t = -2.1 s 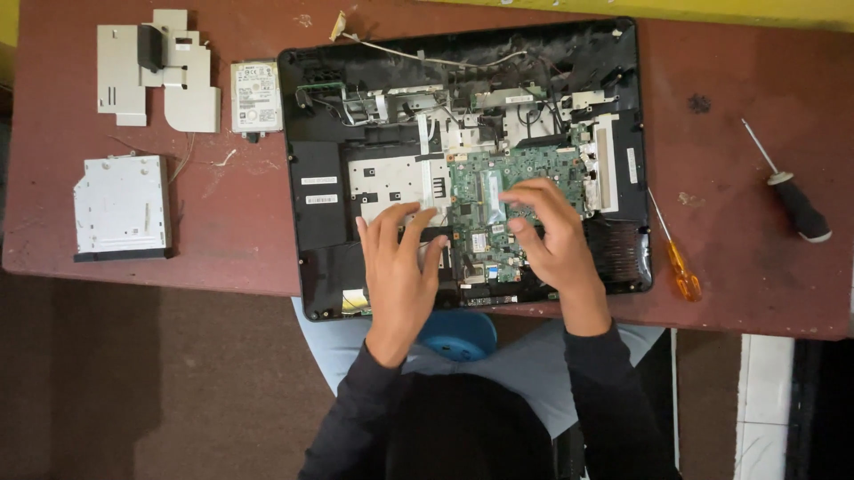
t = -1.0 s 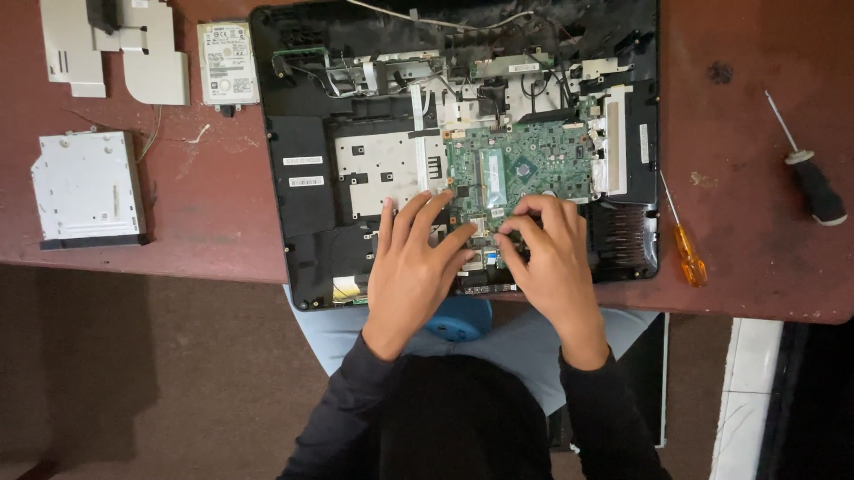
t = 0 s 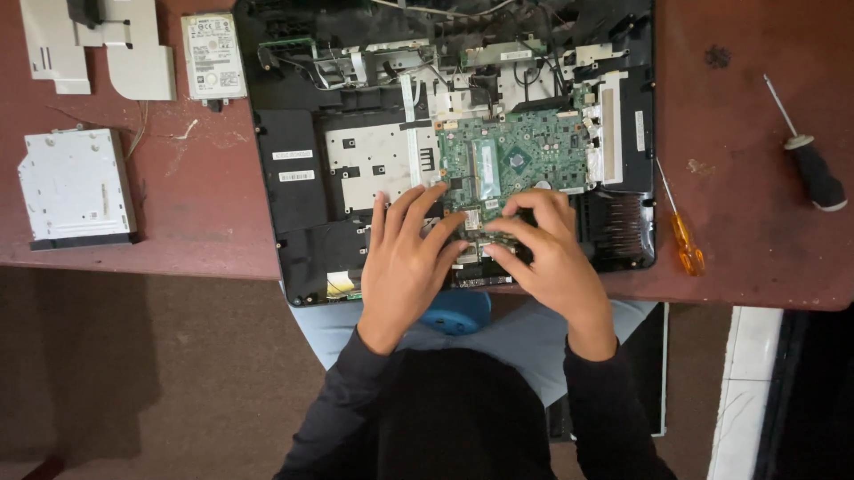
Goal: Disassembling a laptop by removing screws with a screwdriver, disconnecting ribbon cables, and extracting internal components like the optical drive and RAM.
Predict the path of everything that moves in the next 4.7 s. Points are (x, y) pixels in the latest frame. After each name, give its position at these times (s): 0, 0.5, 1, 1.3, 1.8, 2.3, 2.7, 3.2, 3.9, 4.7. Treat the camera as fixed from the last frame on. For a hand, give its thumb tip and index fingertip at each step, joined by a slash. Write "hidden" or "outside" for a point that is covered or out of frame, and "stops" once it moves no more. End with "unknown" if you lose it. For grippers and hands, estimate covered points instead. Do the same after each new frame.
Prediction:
orange-handled screwdriver: (682, 235) (682, 235) (732, 241) (804, 260) (650, 283) (622, 267) (646, 230) (636, 236) (636, 206) (608, 197)
left hand: (466, 242)/(460, 217) (465, 238)/(462, 213) (466, 240)/(464, 213) (462, 238)/(458, 210) (468, 245)/(460, 213) (461, 250)/(459, 215) (477, 254)/(474, 213) (467, 254)/(479, 204) (465, 245)/(472, 202) (469, 254)/(484, 208)
right hand: (491, 243)/(493, 236) (666, 255)/(701, 236) (729, 253)/(760, 251) (817, 292)/outside (691, 303)/(727, 289) (665, 281)/(705, 254) (678, 242)/(719, 224) (647, 240)/(720, 229) (612, 208)/(676, 178) (570, 204)/(641, 158)

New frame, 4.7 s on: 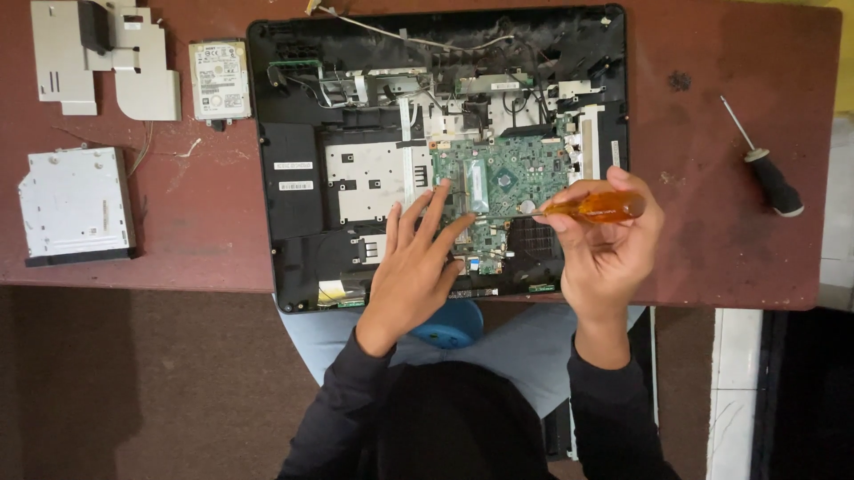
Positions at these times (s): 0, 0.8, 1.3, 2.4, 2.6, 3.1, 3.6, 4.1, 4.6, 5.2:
orange-handled screwdriver: (590, 207) (581, 205) (552, 210) (491, 242) (506, 244) (500, 239) (492, 234) (477, 240) (464, 244) (482, 240)
left hand: (461, 262)/(476, 218) (461, 264)/(473, 221) (460, 264)/(455, 208) (455, 265)/(457, 205) (455, 265)/(453, 204) stops
right hand: (556, 213)/(618, 172) (546, 211)/(603, 168) (510, 214)/(558, 171) (480, 234)/(481, 214) (459, 265)/(461, 257) (528, 221)/(487, 234) (503, 236)/(496, 228) (493, 223)/(432, 245) (458, 243)/(441, 234) (468, 276)/(464, 240)

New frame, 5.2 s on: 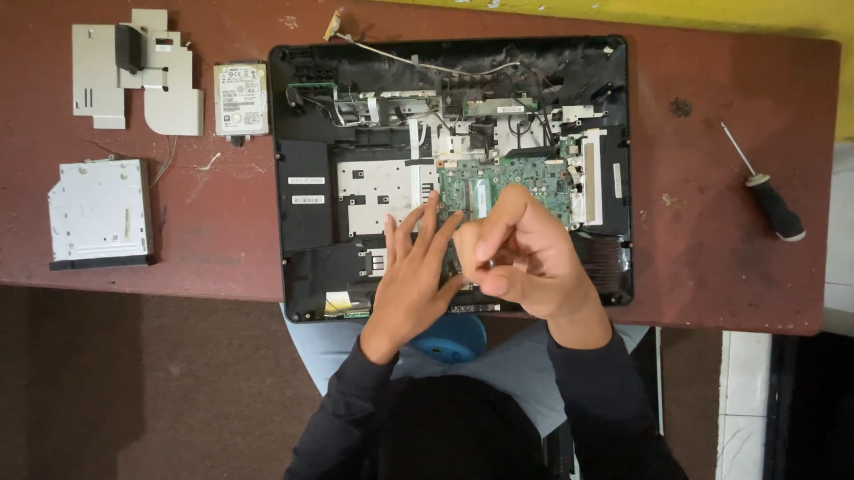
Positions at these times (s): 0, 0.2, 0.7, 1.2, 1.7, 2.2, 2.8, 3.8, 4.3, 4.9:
orange-handled screwdriver: (499, 245) (504, 244) (515, 242) (512, 241) (527, 228) (514, 240) (552, 220) (532, 226) (520, 232) (540, 230)
left hand: (466, 278)/(463, 213) (467, 279)/(464, 213) (467, 277)/(464, 214) (467, 278)/(464, 214) (469, 279)/(466, 215) (468, 279)/(468, 245) (473, 271)/(468, 255) (473, 262)/(471, 246) (477, 265)/(469, 251) (502, 285)/(470, 249)
right hand: (484, 280)/(481, 247) (483, 283)/(474, 258) (536, 236)/(477, 219) (522, 244)/(472, 246) (508, 247)/(513, 212) (531, 237)/(473, 238) (541, 227)/(544, 207) (557, 233)/(520, 215) (537, 235)/(484, 226) (556, 235)/(527, 226)

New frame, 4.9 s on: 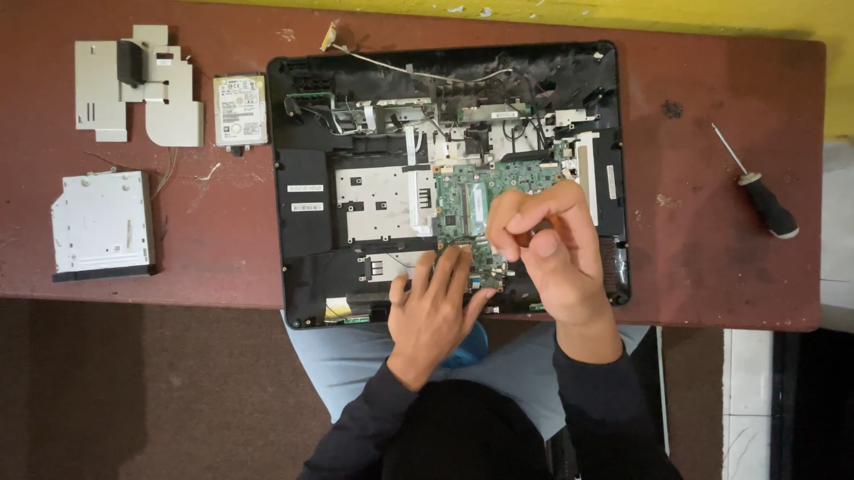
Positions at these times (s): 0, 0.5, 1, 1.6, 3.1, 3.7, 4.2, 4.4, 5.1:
left hand: (498, 290)/(466, 254) (485, 280)/(467, 250) (482, 278)/(468, 249) stops
right hand: (546, 239)/(518, 231) (539, 237)/(486, 232) (540, 235)/(534, 221) (567, 245)/(535, 218) (541, 253)/(514, 215) (575, 210)/(479, 223) (565, 222)/(505, 225) (568, 224)/(481, 234) (579, 234)/(506, 219)

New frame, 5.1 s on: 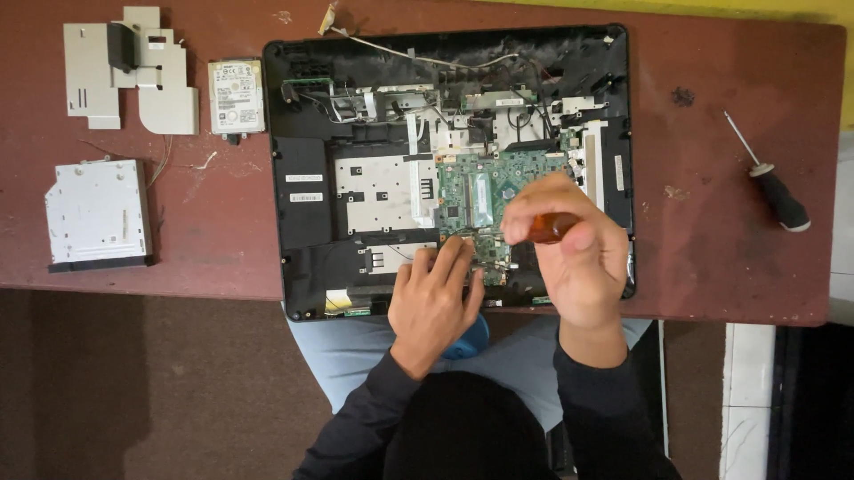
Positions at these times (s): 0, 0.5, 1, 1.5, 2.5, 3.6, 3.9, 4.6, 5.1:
orange-handled screwdriver: (550, 228) (548, 248) (554, 259) (554, 248) (561, 245) (550, 269) (569, 255) (553, 252) (556, 245)
right hand: (591, 229)/(513, 212) (572, 265)/(527, 238) (614, 288)/(546, 236) (586, 265)/(525, 227) (581, 251)/(588, 194) (516, 265)/(600, 283) (545, 259)/(646, 268) (514, 264)/(608, 238) (521, 255)/(614, 232)

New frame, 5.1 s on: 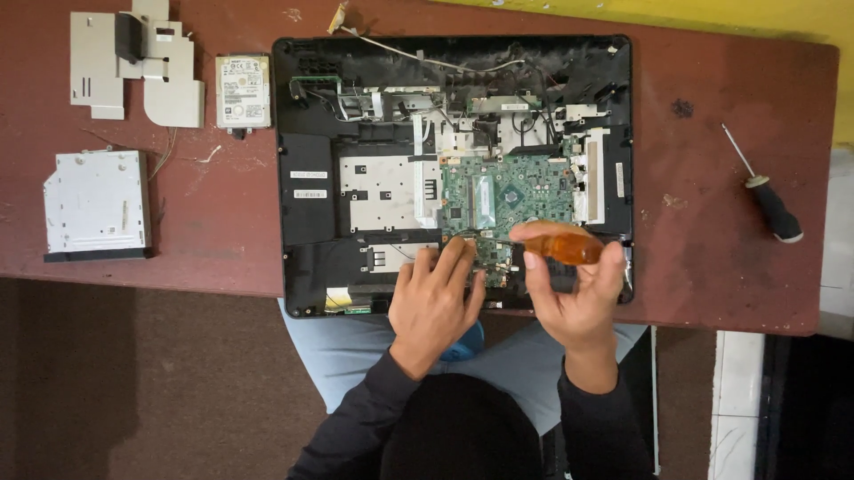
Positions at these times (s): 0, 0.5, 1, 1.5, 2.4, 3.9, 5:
orange-handled screwdriver: (559, 248) (564, 245) (566, 243) (643, 257) (706, 288) (747, 310) (747, 307)
left hand: (481, 271)/(471, 245) (481, 271)/(471, 245) (480, 271)/(470, 245) (484, 267)/(467, 247) (507, 287)/(515, 276) (710, 191)/(727, 190) (667, 203)/(707, 194)
right hand: (523, 257)/(618, 236) (526, 250)/(631, 226) (526, 247)/(631, 224) (618, 249)/(748, 260) (702, 287)/(791, 298) (738, 300)/(820, 335) (738, 299)/(820, 330)

